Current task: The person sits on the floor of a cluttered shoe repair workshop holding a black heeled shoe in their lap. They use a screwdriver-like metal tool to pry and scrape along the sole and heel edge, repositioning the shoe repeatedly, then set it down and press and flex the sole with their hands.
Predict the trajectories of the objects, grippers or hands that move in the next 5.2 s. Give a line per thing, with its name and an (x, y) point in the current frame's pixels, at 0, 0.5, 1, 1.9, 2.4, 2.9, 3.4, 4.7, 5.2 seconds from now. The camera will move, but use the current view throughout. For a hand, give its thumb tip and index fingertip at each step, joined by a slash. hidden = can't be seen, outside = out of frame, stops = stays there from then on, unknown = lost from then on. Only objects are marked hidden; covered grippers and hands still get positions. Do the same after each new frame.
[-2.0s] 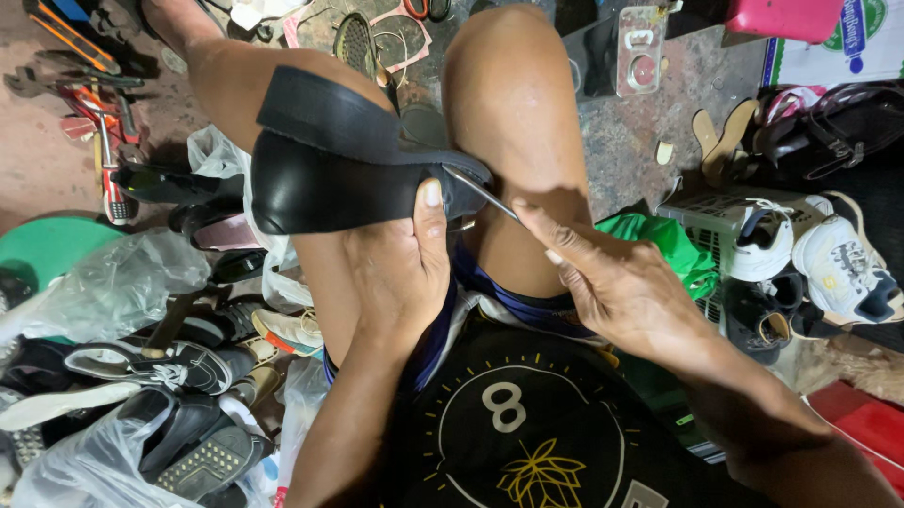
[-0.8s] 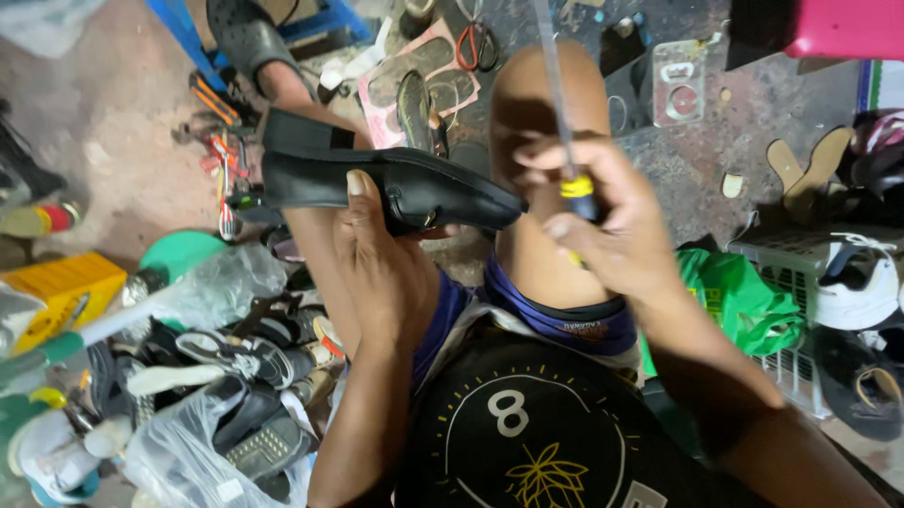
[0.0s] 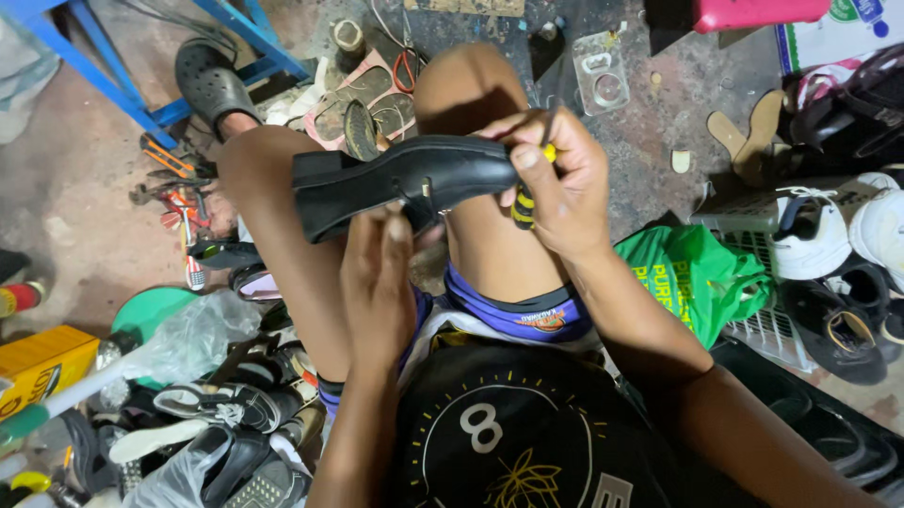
black heeled loafer: (403, 181) (453, 195) (463, 217) (475, 224) (383, 191) (379, 144) (321, 170) (377, 159) (375, 159)
yellow and black screwdriver: (547, 144) (543, 147) (535, 184) (546, 178) (541, 139) (511, 158) (468, 162) (516, 214) (512, 218)
left hand: (386, 218)/(400, 192) (479, 182)/(459, 147) (482, 225)/(461, 203) (475, 200)/(455, 191) (324, 168)/(353, 141) (242, 74)/(327, 57) (242, 137)/(278, 107) (404, 157)/(382, 119) (412, 167)/(386, 124)
right hand: (524, 143)/(518, 147) (502, 180)/(507, 171) (488, 217)/(501, 208) (504, 218)/(503, 195) (521, 158)/(488, 145) (485, 216)/(474, 176) (462, 189)/(440, 160) (532, 244)/(509, 191) (533, 254)/(507, 199)

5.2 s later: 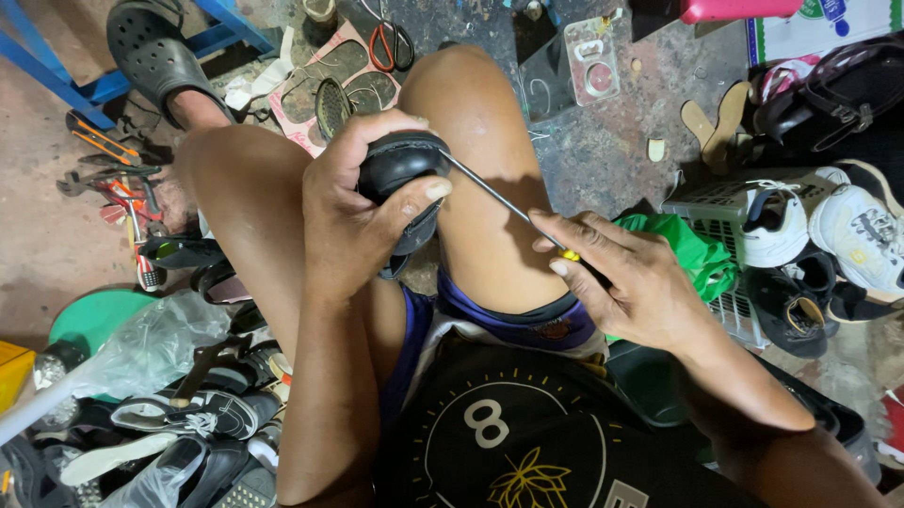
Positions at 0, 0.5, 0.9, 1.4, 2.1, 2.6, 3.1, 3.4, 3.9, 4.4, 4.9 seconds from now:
black heeled loafer: (404, 172) (408, 169) (410, 188) (402, 190) (401, 198) (401, 193) (403, 198) (400, 198) (400, 197) stops
yellow and black screwdriver: (544, 233) (531, 198) (513, 198) (523, 208) (500, 201) (482, 192) (506, 214) (494, 211) (485, 207) (502, 220) (512, 240)
left hand: (446, 182)/(417, 133) (449, 166)/(422, 132) (400, 129)/(405, 132) (388, 121)/(400, 125) (382, 121)/(403, 127) (385, 121)/(401, 126) (384, 116)/(396, 126) (384, 115)/(397, 123) (385, 121)/(397, 125) (392, 121)/(402, 131) (392, 118)/(404, 134)
right hand: (563, 270)/(542, 214) (607, 265)/(550, 195) (560, 251)/(531, 191) (562, 267)/(539, 203) (573, 273)/(518, 200) (536, 255)/(498, 188) (551, 282)/(522, 213) (542, 276)/(509, 207) (520, 270)/(492, 205) (535, 278)/(512, 214) (527, 280)/(508, 219)

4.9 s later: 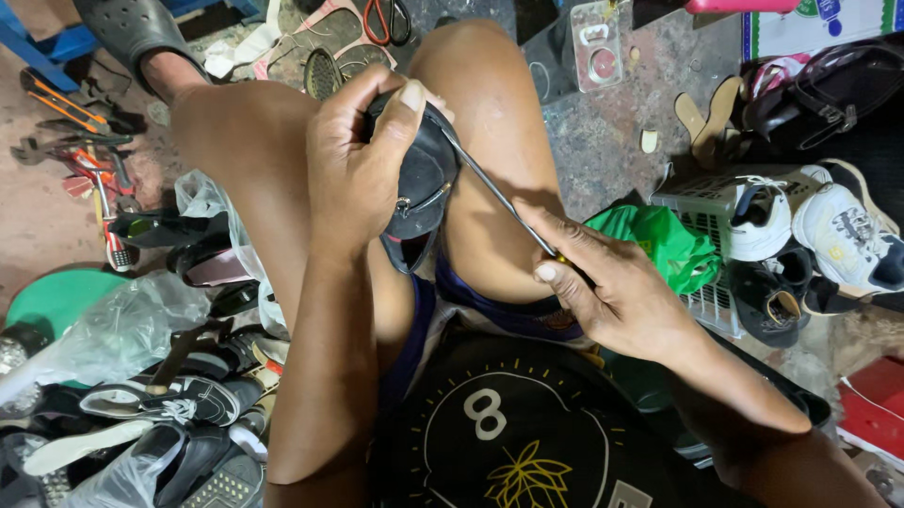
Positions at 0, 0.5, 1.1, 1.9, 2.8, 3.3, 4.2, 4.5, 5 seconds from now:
black heeled loafer: (422, 176) (423, 180) (423, 173) (426, 186) (432, 188) (431, 191) (440, 205) (454, 233) (455, 243)
yellow and black screwdriver: (531, 231) (526, 223) (529, 231) (521, 239) (520, 220) (500, 198) (533, 244) (570, 186) (493, 188)
left hand: (416, 96)/(425, 114) (407, 88)/(416, 106) (398, 84)/(416, 101) (417, 106)/(424, 121) (424, 110)/(435, 123) (425, 116)/(431, 127) (430, 205)/(443, 179) (449, 201)/(453, 190) (455, 184)/(446, 189)
right hand: (545, 274)/(529, 210) (539, 257)/(516, 192) (539, 264)/(521, 204) (530, 275)/(508, 208) (553, 271)/(537, 206) (550, 272)/(523, 200) (521, 251)/(551, 232) (498, 229)/(495, 187) (473, 204)/(493, 183)

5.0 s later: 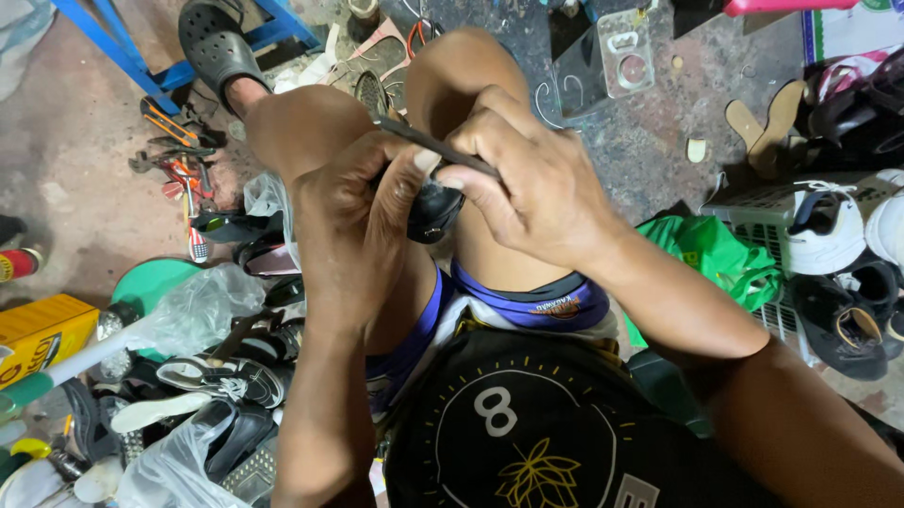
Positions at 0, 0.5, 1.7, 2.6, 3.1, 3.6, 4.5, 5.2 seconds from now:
black heeled loafer: (431, 209) (403, 200) (341, 88) (363, 60) (336, 55) (387, 119) (374, 186) (406, 91)
yellow and black screwdriver: (466, 161) (470, 128) (491, 133) (475, 144) (495, 110) (482, 90) (464, 168) (559, 154)
left hand: (423, 151)/(423, 160) (367, 150)/(378, 159) (271, 87)/(296, 53) (359, 113)/(362, 96) (391, 127)/(372, 121) (438, 186)/(420, 148) (276, 160)/(286, 186) (407, 198)/(377, 179)
right hand: (449, 175)/(466, 156) (430, 182)/(431, 158) (473, 152)/(441, 136) (438, 150)/(432, 107) (457, 100)/(442, 78) (432, 100)/(416, 80) (436, 100)/(415, 86) (554, 157)/(530, 167)

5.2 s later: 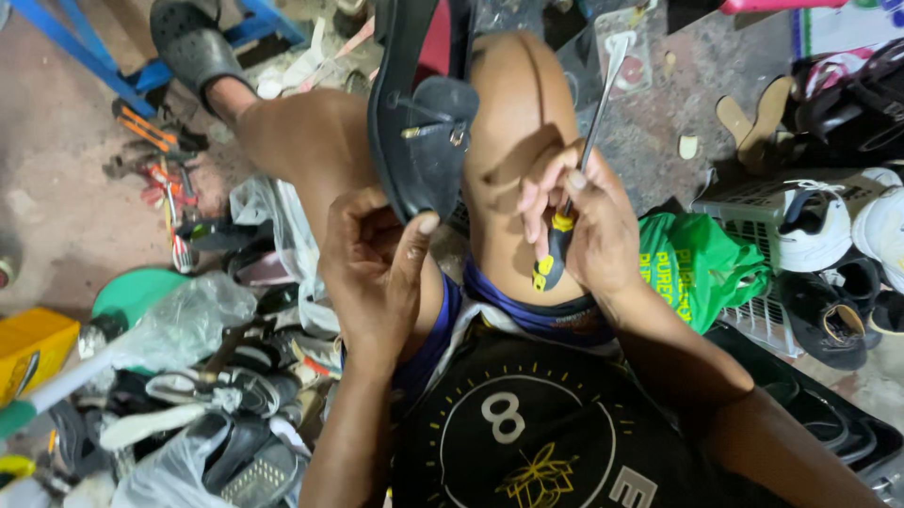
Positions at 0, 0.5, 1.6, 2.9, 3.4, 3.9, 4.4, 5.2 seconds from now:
black heeled loafer: (424, 106) (447, 125) (461, 181) (482, 249) (467, 197) (444, 152) (463, 127) (457, 94)
yellow and black screwdriver: (581, 169) (524, 118) (602, 214) (572, 223) (609, 159) (781, 122) (618, 54) (503, 80)
left hand: (425, 218)/(393, 197) (462, 234)/(411, 203) (517, 285)/(500, 252) (475, 318)/(471, 254) (495, 246)/(449, 158) (476, 144)/(410, 107) (487, 120)/(434, 99) (477, 97)/(431, 65)
right hand: (575, 173)/(549, 181) (470, 116)/(477, 100) (581, 254)/(566, 239) (543, 299)/(541, 246) (580, 192)/(569, 149) (827, 89)/(795, 92) (616, 64)/(614, 31) (514, 100)/(507, 76)

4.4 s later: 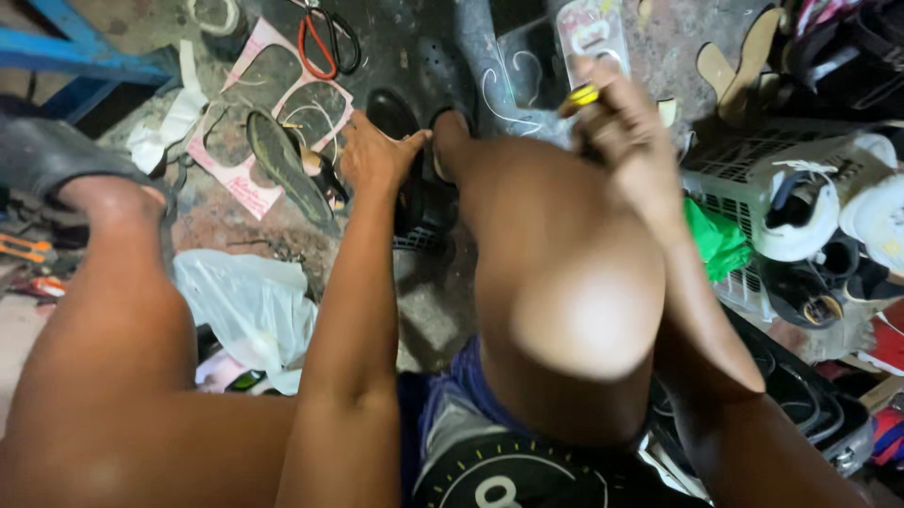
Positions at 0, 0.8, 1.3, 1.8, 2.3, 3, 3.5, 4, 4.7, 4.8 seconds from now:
black heeled loafer: (400, 148) (384, 95) (390, 104) (391, 100) (394, 88) (385, 94) (385, 95) (381, 96) (387, 89) (387, 87)
yellow and black screwdriver: (582, 97) (437, 87) (442, 93) (438, 91) (426, 78) (440, 89) (434, 79) (434, 84) (429, 85) (441, 89)
left hand: (427, 137)/(356, 116) (409, 93)/(342, 62) (411, 99)/(346, 56) (413, 93)/(345, 48) (412, 87)/(345, 42) (392, 86)/(392, 99) (370, 78)/(383, 95) (378, 75)/(384, 93) (385, 65)/(392, 81) (386, 65)/(392, 81)
right hand: (581, 112)/(574, 64) (455, 112)/(441, 80) (462, 118)/(449, 86) (454, 105)/(441, 86) (444, 101)/(438, 86) (450, 104)/(439, 84) (453, 102)/(440, 82) (455, 105)/(441, 86) (454, 110)/(444, 89) (445, 98)/(434, 80)

